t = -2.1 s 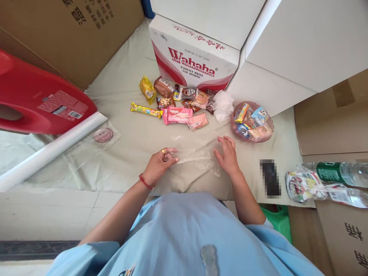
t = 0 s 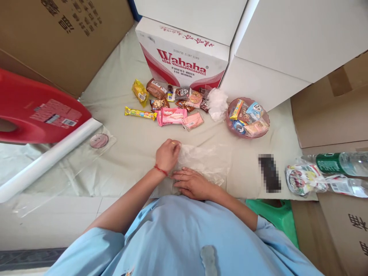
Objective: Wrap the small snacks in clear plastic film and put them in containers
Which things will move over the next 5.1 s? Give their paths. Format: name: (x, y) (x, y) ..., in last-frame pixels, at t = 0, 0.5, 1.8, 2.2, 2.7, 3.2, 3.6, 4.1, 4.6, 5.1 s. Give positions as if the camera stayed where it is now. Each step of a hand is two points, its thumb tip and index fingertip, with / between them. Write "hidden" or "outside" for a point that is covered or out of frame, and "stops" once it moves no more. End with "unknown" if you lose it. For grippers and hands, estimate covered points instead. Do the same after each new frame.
clear plastic film sheet: (200, 163) (173, 155) (178, 159) stops
left hand: (178, 145)/(181, 146) (141, 133)/(142, 145) (157, 170)/(151, 150) (143, 166)/(143, 168) (140, 167)/(140, 168) (146, 176)/(143, 181) (147, 177)/(140, 181) (146, 177)/(143, 175) (154, 172)/(143, 166) (151, 177)/(149, 183)
right hand: (179, 191)/(172, 189) (170, 185)/(163, 180) (199, 164)/(194, 158) (162, 168)/(154, 158) (162, 167)/(156, 159) (161, 168)/(157, 161) (162, 168)/(157, 161) stops

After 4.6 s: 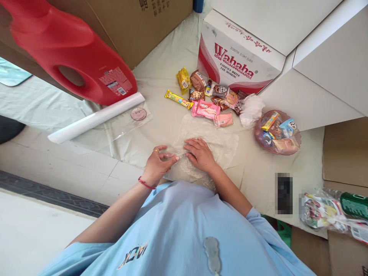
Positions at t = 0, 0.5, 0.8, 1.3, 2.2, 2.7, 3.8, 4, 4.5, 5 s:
small pale pink snack packet: (224, 120) (224, 120) (224, 120) (224, 120) (233, 127) (199, 155) (225, 144) (240, 137) (199, 152) (199, 155)
left hand: (181, 157)/(168, 148) (175, 160)/(171, 165) (168, 161)/(163, 167) (192, 141)/(193, 132) (194, 149)/(192, 132) (189, 145)/(192, 132) (192, 151)/(191, 132) (191, 150)/(190, 132) (189, 151)/(189, 131) (190, 150)/(191, 134)
right hand: (186, 154)/(182, 148) (186, 154)/(182, 148) (187, 154)/(182, 148) (189, 166)/(182, 160) (230, 129)/(233, 125) (198, 163)/(196, 150) (230, 140)/(224, 138) (243, 134)/(240, 131) (202, 153)/(202, 146) (182, 105)/(180, 99)

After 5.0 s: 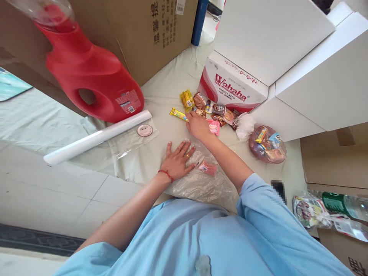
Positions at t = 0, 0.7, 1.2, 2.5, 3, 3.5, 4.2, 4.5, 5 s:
clear plastic film sheet: (204, 175) (204, 175) (204, 175) (204, 175) (204, 175) (204, 175) (207, 165) (207, 162) (208, 159)
long yellow snack bar: (181, 116) (215, 160) (205, 166) (205, 164) (219, 170) stops
left hand: (196, 163)/(196, 148) (195, 163)/(196, 149) (194, 160)/(196, 149) (193, 161)/(196, 149) (185, 161)/(191, 151) (169, 169)/(178, 160) (183, 164)/(182, 166) (185, 156)/(182, 160) (207, 177)/(218, 173)
right hand: (188, 122)/(186, 117) (210, 168)/(208, 163) (206, 171)/(205, 164) (206, 167)/(202, 157) (214, 189)/(215, 171) (219, 193)/(213, 189) (227, 164)/(223, 164) (227, 159)/(224, 160) (224, 159)/(221, 160)

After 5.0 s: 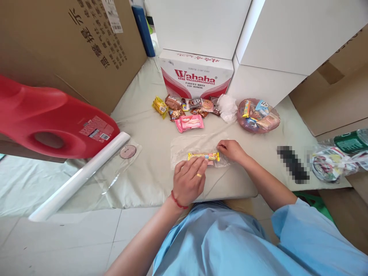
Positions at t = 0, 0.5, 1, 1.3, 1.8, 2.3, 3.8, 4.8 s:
small pale pink snack packet: (209, 163) (209, 163) (209, 163) (209, 163) (209, 163) (209, 163) (209, 163) (197, 154)
long yellow snack bar: (204, 156) (204, 156) (204, 156) (204, 156) (204, 156) (204, 156) (204, 156) (198, 146)
left hand: (201, 171)/(210, 162) (204, 164)/(209, 153) (202, 165)/(207, 154) (202, 164)/(206, 154) (200, 166)/(203, 164) (173, 154)/(167, 145) (208, 167)/(203, 153) (192, 169)/(186, 160)
right hand: (218, 147)/(217, 149) (228, 129)/(225, 131) (197, 144)/(196, 139) (199, 144)/(199, 140) (204, 162)/(198, 160) (204, 164)/(196, 165) (220, 151)/(220, 145) (197, 165)/(193, 153)

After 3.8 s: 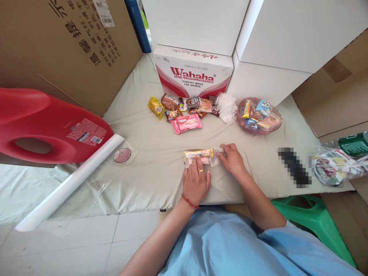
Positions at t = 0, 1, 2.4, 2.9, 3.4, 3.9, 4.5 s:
clear plastic film sheet: (200, 156) (196, 154) (257, 114) hidden hidden hidden (268, 118)
small pale pink snack packet: (201, 160) (193, 159) (259, 112) hidden hidden hidden hidden
long yellow snack bar: (198, 153) (195, 151) (255, 118) hidden hidden hidden (266, 121)
crumpled clear plastic film: hidden hidden hidden hidden (227, 106) (227, 109) (221, 144)
left hand: (207, 171)/(201, 156) (190, 173)/(184, 164) (197, 163)/(191, 155) (197, 164)/(191, 154) (199, 164)/(197, 159) (199, 164)/(198, 160) (201, 162)/(198, 155)
right hand: (219, 153)/(220, 146) (196, 168)/(192, 156) (264, 115)/(258, 114) unknown

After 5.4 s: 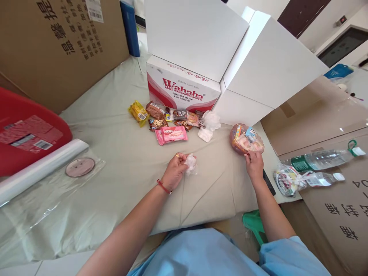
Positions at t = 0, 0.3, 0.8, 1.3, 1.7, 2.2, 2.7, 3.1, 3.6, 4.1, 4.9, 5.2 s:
crumpled clear plastic film: (190, 163) (190, 161) (192, 153) (190, 160) (194, 162) (187, 155) (184, 162) (185, 160) (186, 163) (192, 161) (186, 163) (180, 164)
left hand: (193, 164)/(185, 160) (188, 160)/(188, 155) (187, 158)/(182, 155) (182, 152)/(180, 154) (190, 160)/(185, 153) (172, 146)/(171, 153) (176, 148)/(174, 156) (180, 150)/(177, 153) (172, 149)/(165, 143) (165, 146)/(153, 141) (155, 141)/(151, 144) (153, 141)/(152, 145)
right hand: (245, 154)/(245, 152) (251, 150)/(252, 146) (189, 158)/(189, 156) (197, 157)/(199, 162) (201, 153)/(203, 161) (208, 152)/(207, 154) (204, 151)/(203, 155) (194, 161)/(192, 161) (215, 146)/(216, 150) (223, 145)/(226, 143) (186, 173)/(184, 169) (197, 165)/(196, 168)

